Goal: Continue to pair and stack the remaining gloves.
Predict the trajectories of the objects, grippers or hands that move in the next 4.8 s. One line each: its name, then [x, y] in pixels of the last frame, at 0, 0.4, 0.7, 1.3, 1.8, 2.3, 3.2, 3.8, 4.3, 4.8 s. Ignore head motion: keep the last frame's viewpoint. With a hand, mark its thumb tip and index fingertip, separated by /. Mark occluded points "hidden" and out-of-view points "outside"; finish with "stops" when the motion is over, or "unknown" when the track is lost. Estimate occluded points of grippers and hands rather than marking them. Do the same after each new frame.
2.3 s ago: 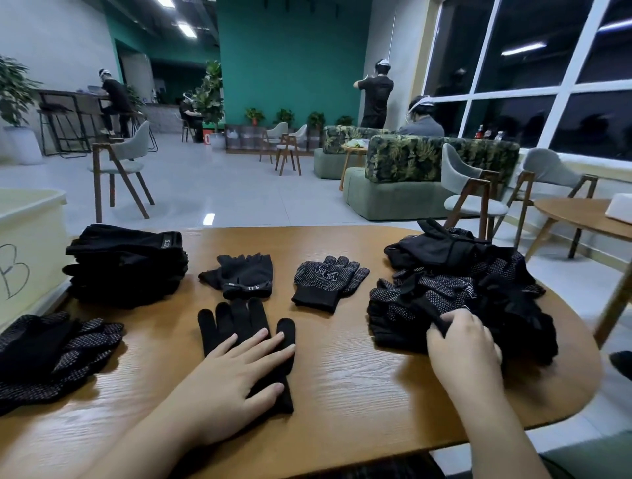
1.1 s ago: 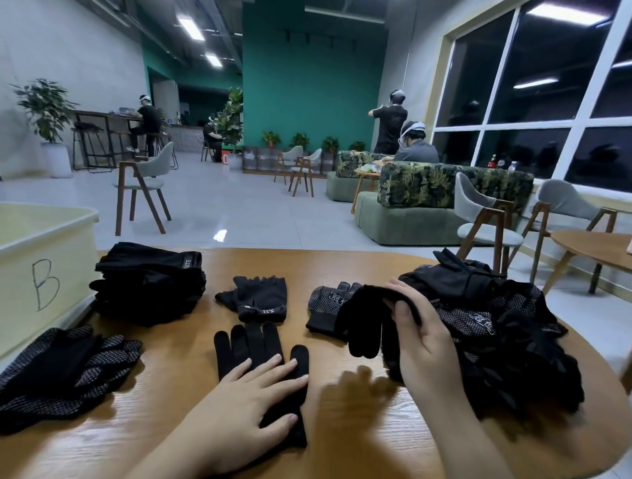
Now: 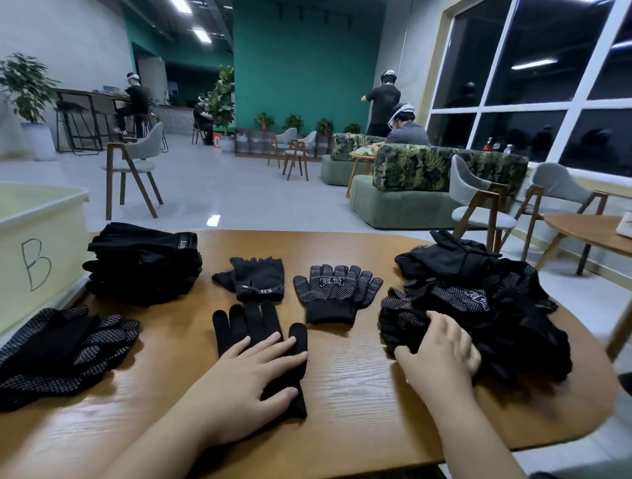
black glove with white grip dots: [403, 316] [408, 320] [374, 326] [363, 342] [388, 304] [351, 285] [354, 292] stops
black dotted glove with white logo: hidden hidden hidden hidden hidden hidden [431, 305] [380, 282] [293, 310] [270, 338]
left hand: [296, 387]/[316, 345] [302, 383]/[317, 346] [301, 384]/[317, 349] [301, 388]/[315, 351] [295, 391]/[316, 350] [301, 388]/[315, 357] [297, 390]/[316, 354] [295, 389]/[308, 334] [267, 341]/[260, 304] [249, 335]/[262, 298]
right hand: [409, 343]/[431, 309] [422, 335]/[420, 327] [373, 347]/[379, 305] [385, 368]/[355, 348] [401, 306]/[391, 266] [337, 300]/[337, 289] [451, 299]/[449, 294] [388, 281]/[381, 268] [319, 285]/[314, 276] [294, 323]/[276, 272]

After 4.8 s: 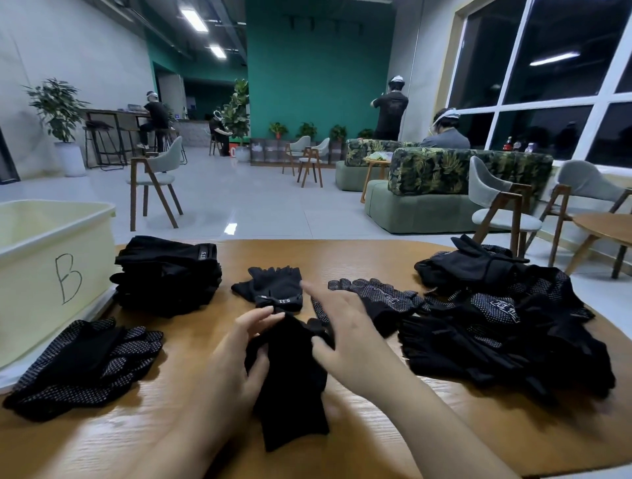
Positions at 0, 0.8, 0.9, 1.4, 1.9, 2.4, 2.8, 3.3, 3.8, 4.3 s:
black dotted glove with white logo: [291, 351] [306, 348] [301, 341] [277, 322] [279, 369] [283, 374] stops
left hand: [271, 348]/[283, 310] [261, 375]/[296, 345] [267, 378]/[295, 351] [244, 346]/[271, 327] [262, 414]/[286, 400] [274, 430]/[288, 419] [269, 424]/[277, 407] [253, 341]/[276, 310] [245, 325]/[237, 311] [246, 327]/[252, 308]
right hand: [315, 335]/[296, 283] [329, 343]/[326, 333] [330, 347]/[313, 320] [301, 339]/[286, 316] [319, 394]/[300, 375] [326, 394]/[306, 398] [333, 377]/[297, 372] [295, 330]/[291, 299] [287, 322]/[284, 306] [268, 315]/[272, 325]

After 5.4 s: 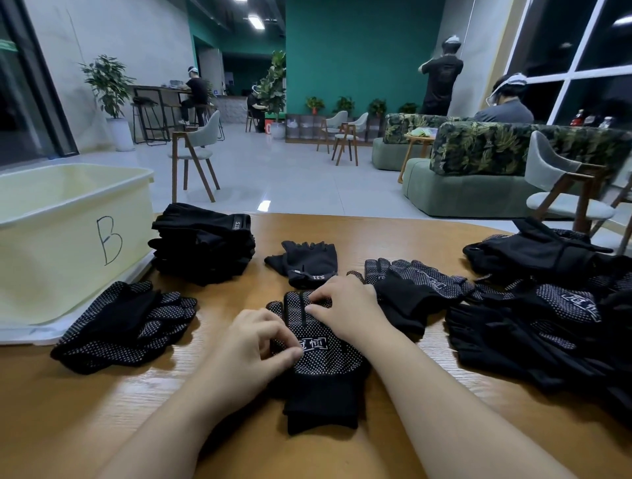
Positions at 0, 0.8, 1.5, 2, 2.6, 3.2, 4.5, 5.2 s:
black knit full-finger glove: hidden hidden [323, 396] [311, 320] [308, 321] [283, 342] [203, 365] [115, 313]
black dotted glove with white logo: [320, 356] [324, 356] [319, 355] [311, 317] [308, 317] [280, 336] [198, 357] [111, 306]
left hand: [311, 357]/[302, 353] [327, 407]/[312, 394] [313, 393]/[306, 377] [299, 340]/[290, 309] [286, 311]/[275, 306] [265, 301]/[244, 288] [179, 356]/[190, 347] [84, 312]/[98, 295]
right hand: [303, 298]/[305, 293] [377, 361]/[357, 359] [354, 395]/[323, 361] [329, 305]/[336, 316] [316, 303]/[326, 298] [284, 338]/[272, 327] [221, 341]/[231, 333] [147, 278]/[151, 274]

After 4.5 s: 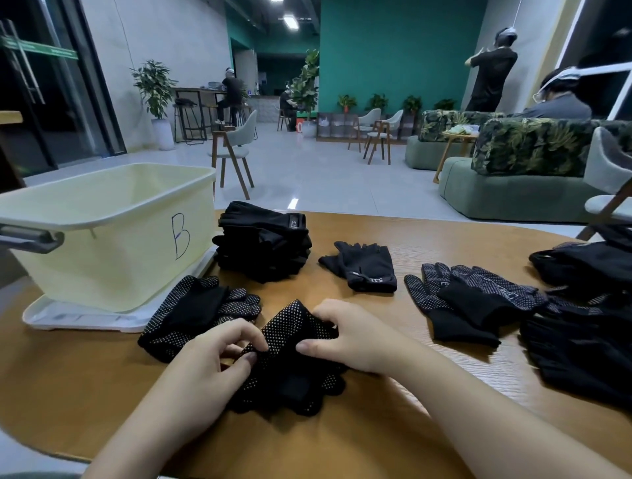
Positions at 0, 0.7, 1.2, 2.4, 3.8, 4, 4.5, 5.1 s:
black knit full-finger glove: [288, 365] [201, 309] [205, 306] hidden hidden hidden hidden hidden
black dotted glove with white logo: [288, 358] [189, 299] [187, 296] [347, 347] stops
black fingerless glove: hidden hidden hidden hidden [420, 335] [423, 329] [394, 332] [368, 356]
black dotted glove with white logo: hidden hidden hidden hidden [501, 333] [501, 333] [483, 340] [493, 341]
left hand: [255, 353]/[270, 346] [165, 304]/[179, 289] [223, 302]/[211, 270] [452, 371]/[436, 306] [411, 328]/[410, 276] [411, 330]/[420, 291] [362, 322]/[370, 300] [364, 324]/[368, 316]
right hand: [293, 341]/[301, 334] [222, 275]/[222, 271] [234, 295]/[240, 260] [625, 320]/[610, 297] [430, 337]/[409, 279] [442, 352]/[418, 295] [478, 330]/[470, 305] [476, 340]/[467, 322]

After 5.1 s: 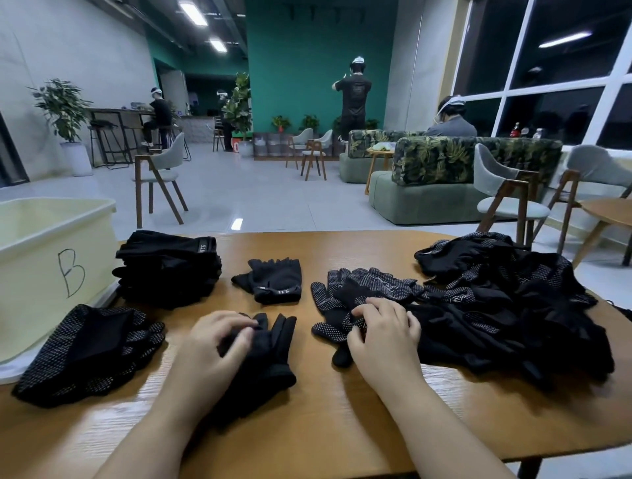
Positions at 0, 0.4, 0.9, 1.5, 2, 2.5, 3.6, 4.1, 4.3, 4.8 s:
black fingerless glove: [259, 360] [265, 355] [273, 325] stops
black dotted glove with white logo: [346, 328] [364, 328] stops
black fingerless glove with 5.11 label: hidden hidden hidden [447, 260] [435, 274] [438, 264] [397, 266] [269, 308] [266, 317] [272, 275]
left hand: [256, 332]/[260, 325] [291, 403]/[295, 356] [284, 362]/[297, 347] [281, 364]/[306, 359] [281, 367]/[304, 362] [281, 365]/[305, 360] [284, 365]/[307, 358] [253, 313]/[255, 285] [260, 329]/[270, 297] [261, 305]/[258, 261]
right hand: [355, 331]/[352, 317] [356, 334]/[351, 314] [414, 308]/[409, 289] [436, 269]/[442, 265] [440, 293]/[445, 264] [455, 268]/[451, 270] [418, 269]/[412, 252] [303, 321]/[312, 319] [299, 333]/[281, 300] [311, 294]/[289, 288]

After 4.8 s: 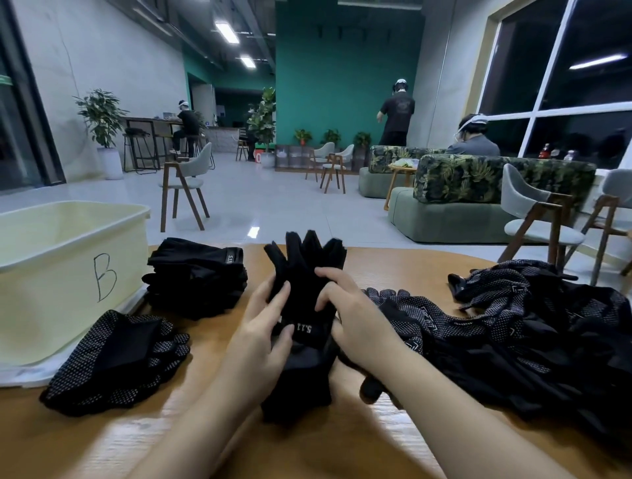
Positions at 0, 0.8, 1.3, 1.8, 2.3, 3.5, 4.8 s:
black fingerless glove with 5.11 label: [464, 367] [464, 367] [464, 367] [487, 339] [478, 309] [370, 322] [297, 357]
left hand: [290, 324]/[290, 278] [322, 345]/[320, 311] [332, 366]/[336, 338] [334, 364]/[336, 341] [333, 371]/[339, 340] [346, 287]/[367, 280] [317, 413]/[317, 360]
right hand: [342, 316]/[319, 308] [450, 377]/[436, 357] [466, 383]/[455, 365] [507, 342]/[507, 335] [507, 266]/[503, 260] [440, 369]/[439, 321] [325, 397]/[315, 341]

